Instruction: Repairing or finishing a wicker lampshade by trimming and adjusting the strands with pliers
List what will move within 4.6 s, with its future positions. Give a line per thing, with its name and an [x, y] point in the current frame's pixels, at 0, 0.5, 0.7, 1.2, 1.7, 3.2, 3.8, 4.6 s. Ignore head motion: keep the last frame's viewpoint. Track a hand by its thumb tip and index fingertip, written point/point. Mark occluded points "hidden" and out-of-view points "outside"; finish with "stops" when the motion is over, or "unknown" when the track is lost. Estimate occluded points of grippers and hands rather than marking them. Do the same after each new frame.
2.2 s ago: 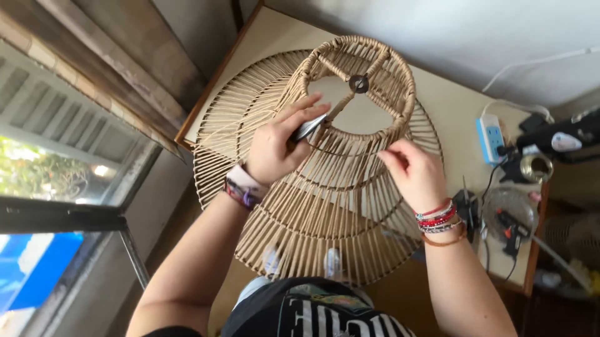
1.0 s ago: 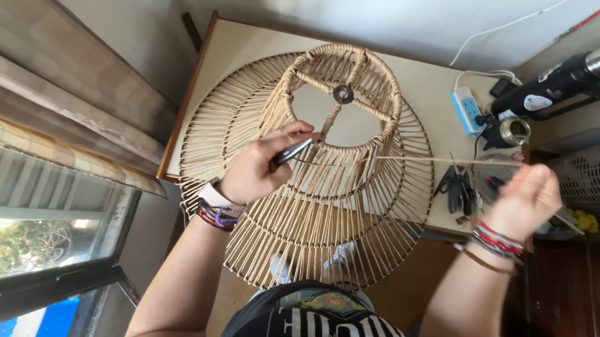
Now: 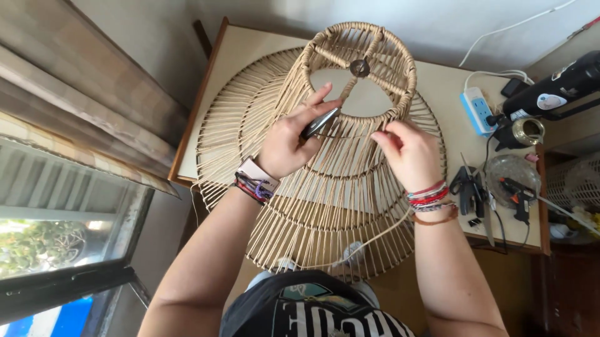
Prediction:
wicker lampshade: [326, 150] [334, 142] [333, 142] [333, 142] [333, 140] [328, 140] [334, 137] [331, 136]
long loose wicker strand: [375, 140] [382, 141] [450, 120] [376, 137] [390, 131] [366, 138] [431, 123] [401, 129]
left hand: [308, 133]/[337, 105] [314, 142]/[339, 104] [314, 143]/[336, 105] [308, 144]/[337, 105] [304, 138]/[338, 103] [304, 147]/[336, 108] [303, 148]/[337, 108] [300, 138]/[333, 103]
right hand: [374, 135]/[385, 132] [395, 141]/[400, 141] [485, 128]/[477, 137] [412, 139]/[412, 135] [424, 139]/[419, 139] [391, 141]/[390, 132] [474, 132]/[470, 133] [430, 134]/[424, 130]

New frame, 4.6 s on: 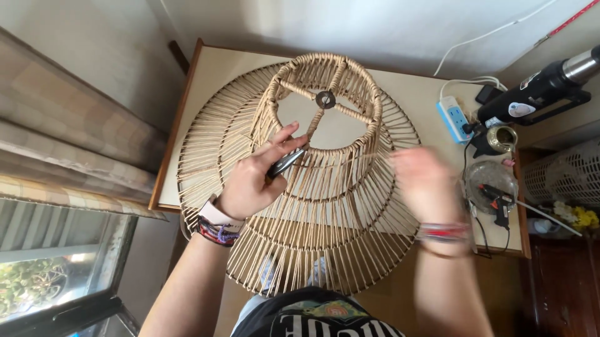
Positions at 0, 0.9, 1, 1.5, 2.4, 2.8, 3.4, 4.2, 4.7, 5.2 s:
wicker lampshade: [304, 172] [302, 174] [301, 172] [302, 173] [298, 170] [299, 170] [294, 172] [269, 157] [281, 147] [286, 151]
yellow and black needle-nose pliers: [284, 164] [284, 162] [285, 161] [296, 176] [307, 183] [307, 183] [249, 179] [264, 162] [279, 164] [277, 175]
long loose wicker strand: [375, 154] [379, 150] [406, 147] [347, 163] [391, 154] [370, 160] [364, 159] [367, 168] [367, 167] [359, 171]
left hand: [273, 175]/[303, 141] [276, 181]/[305, 139] [275, 185]/[304, 141] [285, 195]/[306, 137] [289, 192]/[296, 135] [292, 195]/[300, 136] [255, 180]/[256, 154] [272, 150]/[275, 148] [270, 149]/[283, 153] [285, 166]/[285, 158]
right hand: [404, 159]/[398, 155] [404, 153]/[403, 148] [428, 150]/[427, 148] [370, 162]/[369, 155] [414, 155]/[416, 153] [386, 160]/[387, 157] [380, 169]/[384, 155] [375, 164]/[385, 163] [375, 169]/[379, 165] [376, 167]/[373, 180]

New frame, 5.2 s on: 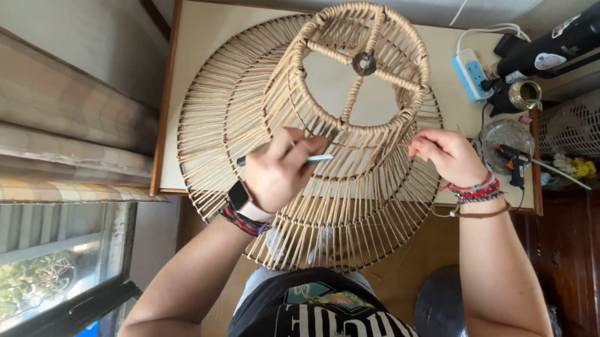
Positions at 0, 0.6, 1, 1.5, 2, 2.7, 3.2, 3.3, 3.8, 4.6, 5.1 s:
wicker lampshade: [319, 131] [318, 131] [309, 143] [301, 143] [305, 146] [310, 142] [308, 144] [310, 141] [309, 139] [310, 145] [311, 146]
yellow and black needle-nose pliers: [311, 159] [326, 148] [276, 174] [285, 170] [295, 171] [294, 129] [298, 148] [312, 151] [316, 144] [312, 150] [319, 150]
long loose wicker strand: [394, 145] [392, 143] [391, 147] [408, 149] [408, 154] [395, 146] [393, 149] [391, 149] [387, 149] [389, 143] [392, 142]
left hand: [319, 148]/[319, 140] [327, 152]/[328, 145] [282, 140]/[289, 115] [292, 147]/[302, 102] [299, 153]/[309, 104] [309, 119]/[312, 112] [306, 132]/[306, 130] [314, 143]/[316, 139] [298, 131]/[308, 141] [340, 142]/[342, 122] [344, 146]/[342, 124]
right hand: [414, 141]/[409, 154] [407, 144]/[405, 141] [398, 146]/[395, 147] [415, 150]/[412, 153] [420, 152]/[417, 157] [405, 149]/[404, 151] [405, 145]/[411, 142] [405, 145]/[409, 143] [401, 151]/[400, 146] [403, 138]/[401, 143] [419, 135]/[412, 139]

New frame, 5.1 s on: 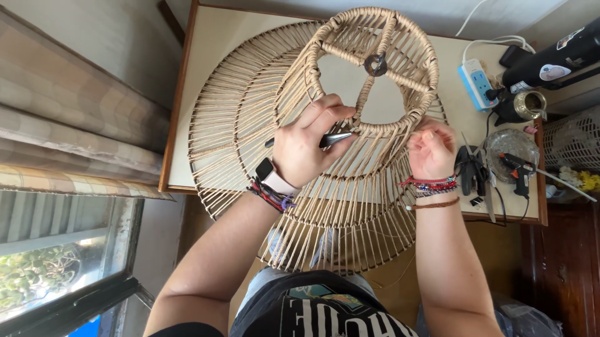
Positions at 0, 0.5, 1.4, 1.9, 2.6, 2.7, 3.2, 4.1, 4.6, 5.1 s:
wicker lampshade: [322, 136] [321, 138] [314, 143] [315, 140] [326, 135] [327, 136] [339, 144] [331, 145] [325, 146] [325, 146]
yellow and black needle-nose pliers: [329, 140] [318, 148] [290, 143] [295, 147] [365, 154] [364, 153] [371, 139] [296, 107] [412, 313] [377, 310]
long loose wicker strand: [398, 139] [398, 137] [411, 145] [411, 146] [402, 133] [404, 129] [399, 134] [368, 148] [432, 259] [402, 283]
left hand: [353, 137]/[352, 114] [342, 134]/[336, 106] [312, 130]/[307, 114] [325, 140]/[303, 101] [382, 142]/[383, 124] [382, 142]/[385, 124] [395, 136]/[388, 130] [332, 117]/[331, 95] [432, 309]/[436, 274] [388, 301]/[370, 260]
right hand: [425, 132]/[418, 136] [419, 129]/[417, 126] [425, 140]/[421, 138] [426, 139]/[422, 134] [425, 125]/[417, 126] [425, 123]/[416, 126] [425, 130]/[417, 123] [384, 168]/[382, 164] [437, 259]/[439, 255] [411, 292]/[411, 285]

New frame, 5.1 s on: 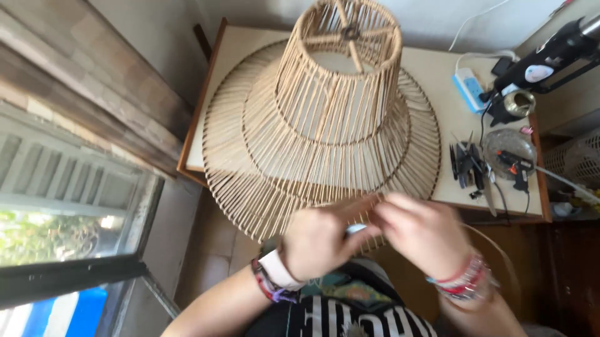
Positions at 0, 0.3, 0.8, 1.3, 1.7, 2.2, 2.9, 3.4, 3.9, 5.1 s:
yellow and black needle-nose pliers: [353, 229] [187, 176] [327, 218] [323, 212] [316, 206] [283, 191] [285, 182] [317, 196] [298, 185] [306, 191]
long loose wicker strand: [377, 208] [347, 188] [352, 207] [341, 208] [334, 198] [324, 190] [321, 190] [322, 188] [321, 196] [263, 186]
left hand: [364, 222]/[348, 184] [209, 180]/[202, 189] [346, 214]/[346, 198] [313, 218]/[315, 209] [305, 203]/[309, 179] [285, 191]/[288, 186] [286, 181]/[281, 165] [226, 160]/[224, 182] [243, 173]/[243, 172] [300, 144]/[315, 148]
right hand: [386, 218]/[386, 214] [448, 209]/[449, 205] [360, 214]/[359, 210] [360, 213]/[367, 211] [352, 201]/[354, 196] [367, 198]/[367, 190] [367, 185]/[369, 182] [335, 187]/[337, 185] [351, 181]/[354, 177] [308, 215]/[318, 176]

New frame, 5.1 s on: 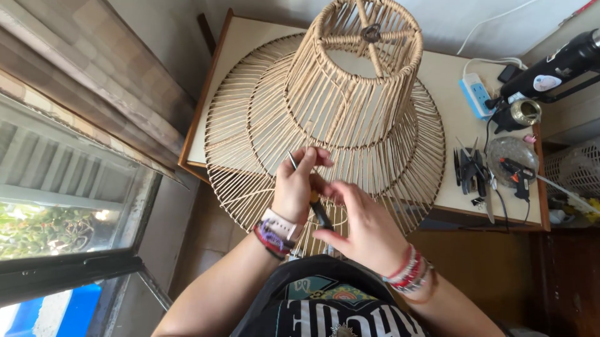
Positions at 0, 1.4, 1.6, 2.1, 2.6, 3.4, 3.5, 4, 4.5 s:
yellow and black needle-nose pliers: [315, 199] [362, 154] [375, 151] [386, 149] [379, 145] [435, 144] [417, 146] [397, 136] [415, 125]
long loose wicker strand: [272, 192] [341, 114] [344, 123] [344, 117] [352, 118] [397, 125] [384, 130] [374, 115] [381, 115]
left hand: [312, 151]/[326, 155] [338, 124]/[335, 125] [337, 123]/[330, 121] [348, 130]/[347, 130] [351, 125]/[348, 129] [399, 124]/[394, 117] [391, 127]/[389, 130] [377, 118]/[368, 123] [390, 118]/[385, 125]
right hand: [317, 225]/[329, 185] [372, 181]/[348, 165] [386, 173]/[376, 159] [395, 174]/[376, 160] [395, 166]/[369, 156] [438, 157]/[432, 149] [422, 163]/[412, 150] [411, 152]/[394, 139] [429, 145]/[409, 138]

